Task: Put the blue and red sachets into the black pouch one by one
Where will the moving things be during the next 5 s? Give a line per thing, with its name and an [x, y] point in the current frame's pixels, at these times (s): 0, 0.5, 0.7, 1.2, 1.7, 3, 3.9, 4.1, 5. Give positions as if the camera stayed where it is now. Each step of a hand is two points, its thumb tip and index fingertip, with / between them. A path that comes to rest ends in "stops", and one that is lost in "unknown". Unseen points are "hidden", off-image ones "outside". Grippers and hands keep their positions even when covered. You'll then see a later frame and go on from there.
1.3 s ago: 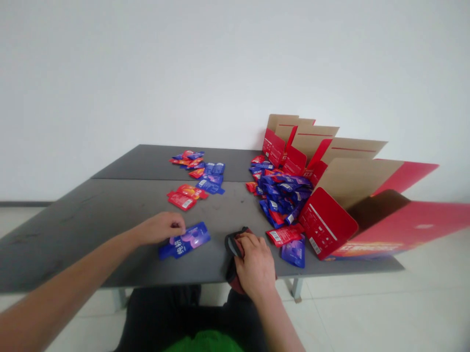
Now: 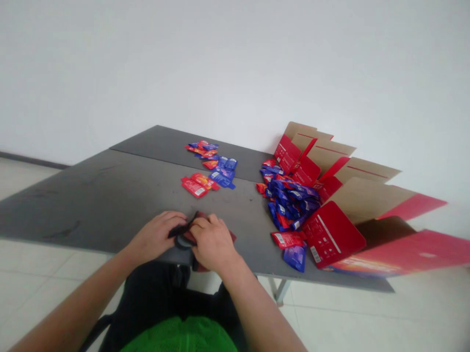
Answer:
black and maroon pouch: [197, 238] [190, 235] [214, 234] [207, 235] [206, 232] [200, 234] [229, 217] [210, 228] [202, 229]
blue sachet: [192, 234] [193, 233] [194, 232] [187, 232] [191, 242] hidden [208, 226] [201, 232] hidden
left hand: [185, 234]/[188, 226] [183, 232]/[188, 226] [185, 234]/[188, 228] [187, 234]/[186, 229] [196, 237]/[195, 240] [200, 234]/[200, 235] [198, 231]/[194, 236] [198, 231]/[196, 235] [198, 232]/[198, 233]
right hand: [198, 239]/[195, 231] [198, 236]/[194, 229] [215, 235]/[210, 229] [207, 235]/[202, 224] [210, 237]/[203, 225] [203, 240]/[202, 230] [228, 214]/[225, 212] [215, 221]/[211, 218] [210, 227]/[207, 221]

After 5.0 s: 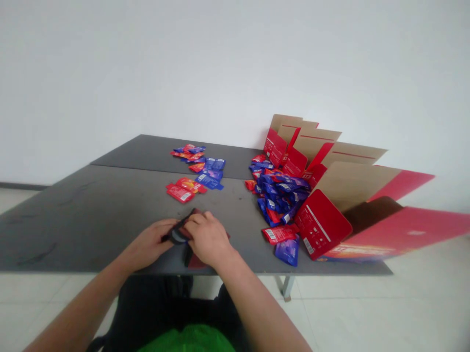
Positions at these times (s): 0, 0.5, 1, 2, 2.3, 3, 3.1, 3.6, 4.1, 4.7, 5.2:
black and maroon pouch: [187, 236] [183, 235] [198, 221] [214, 216] [212, 223] [211, 231] [213, 230] [223, 226] [223, 228] [221, 230] [215, 231]
blue sachet: hidden hidden [187, 232] [194, 229] [192, 230] [193, 236] [194, 237] [198, 236] [198, 235] [197, 236] [194, 235]
left hand: [183, 240]/[185, 241] [182, 240]/[184, 238] [182, 239]/[176, 246] stops
right hand: [196, 233]/[191, 227] [192, 229]/[189, 226] [202, 219]/[200, 216] [216, 212]/[213, 210] [209, 217]/[206, 212] [218, 225]/[215, 217] [217, 224]/[214, 216] [224, 218]/[221, 217] [225, 221]/[220, 220] [226, 220]/[223, 219] [221, 222]/[220, 224]

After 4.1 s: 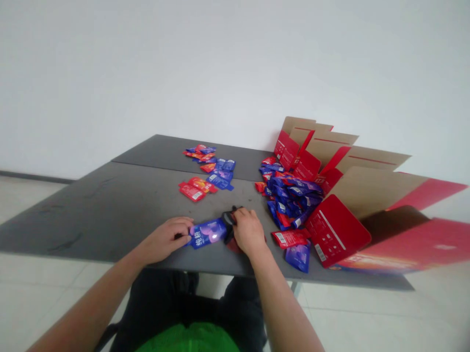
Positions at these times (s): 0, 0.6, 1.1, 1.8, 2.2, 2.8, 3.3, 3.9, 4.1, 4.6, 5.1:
black and maroon pouch: [232, 227] [231, 229] [224, 230] [237, 233] [200, 237] [209, 230] [209, 232] [203, 235] [232, 218] stops
blue sachet: [208, 233] [206, 233] [203, 232] [208, 231] [186, 242] [193, 236] [192, 237] [187, 240] [206, 232] stops
left hand: [192, 237]/[185, 244] [192, 236]/[186, 243] [192, 236]/[186, 244] [191, 236]/[186, 243] [191, 236]/[190, 239] [191, 236]/[188, 241] [192, 236]/[192, 235] [191, 236]/[190, 237] [192, 236]/[185, 243] stops
right hand: [234, 220]/[230, 219] [235, 219]/[232, 218] [230, 221]/[229, 223] [243, 226]/[242, 228] [206, 226]/[204, 228] [216, 221]/[214, 223] [212, 224]/[210, 226] [211, 225]/[209, 226] [237, 212]/[234, 212] [229, 212]/[228, 215] [232, 216]/[231, 217]

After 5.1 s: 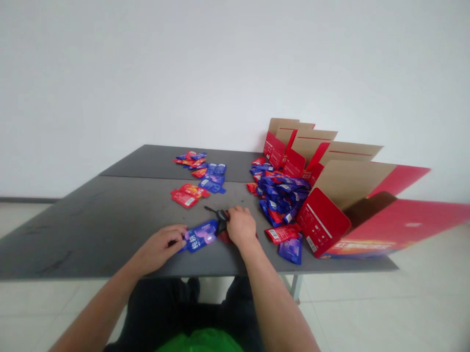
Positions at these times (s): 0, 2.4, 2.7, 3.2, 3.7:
black and maroon pouch: [225, 222] hidden hidden [227, 252] [228, 254]
blue sachet: [201, 236] [213, 179] stops
left hand: [186, 243]/[181, 251] [232, 167]/[229, 169] [192, 169]/[187, 170] [188, 186]/[186, 187] [184, 194]/[187, 188]

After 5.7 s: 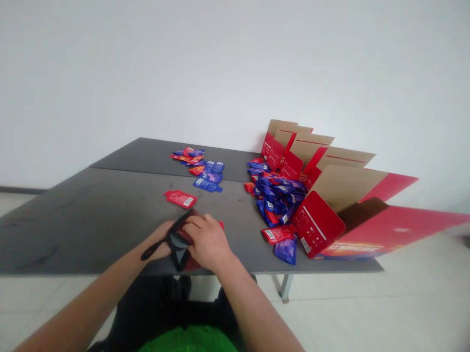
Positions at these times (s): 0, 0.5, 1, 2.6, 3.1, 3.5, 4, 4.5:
black and maroon pouch: [184, 241] [183, 245] [185, 244] [202, 236] [200, 236] [187, 244] [189, 240] [230, 240]
red and orange sachet: [220, 226] [218, 226] [217, 225] [186, 241] [183, 240] [188, 238] [195, 237] [202, 236]
right hand: [196, 237]/[191, 230] [195, 238]/[188, 232] [195, 238]/[191, 233] [207, 229]/[205, 229] [204, 228]/[204, 228] [193, 237]/[192, 234] [199, 233]/[197, 231] [237, 232]/[236, 232]

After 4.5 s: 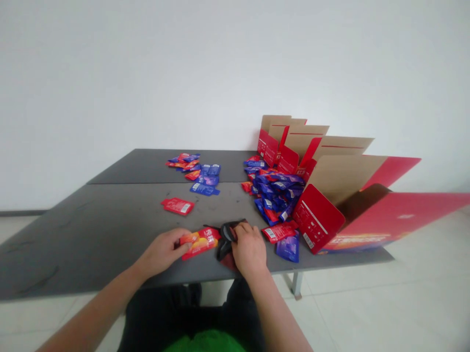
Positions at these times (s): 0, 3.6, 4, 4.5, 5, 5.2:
black and maroon pouch: [229, 242] [193, 245] [183, 252] [182, 251] [183, 251] [214, 235]
red and orange sachet: [200, 242] hidden hidden [218, 231] [218, 231] [192, 243]
right hand: [236, 233]/[235, 233] [196, 240]/[190, 236] [188, 247]/[183, 242] [188, 246]/[186, 240] [189, 245]/[188, 240] [218, 228]/[216, 231]

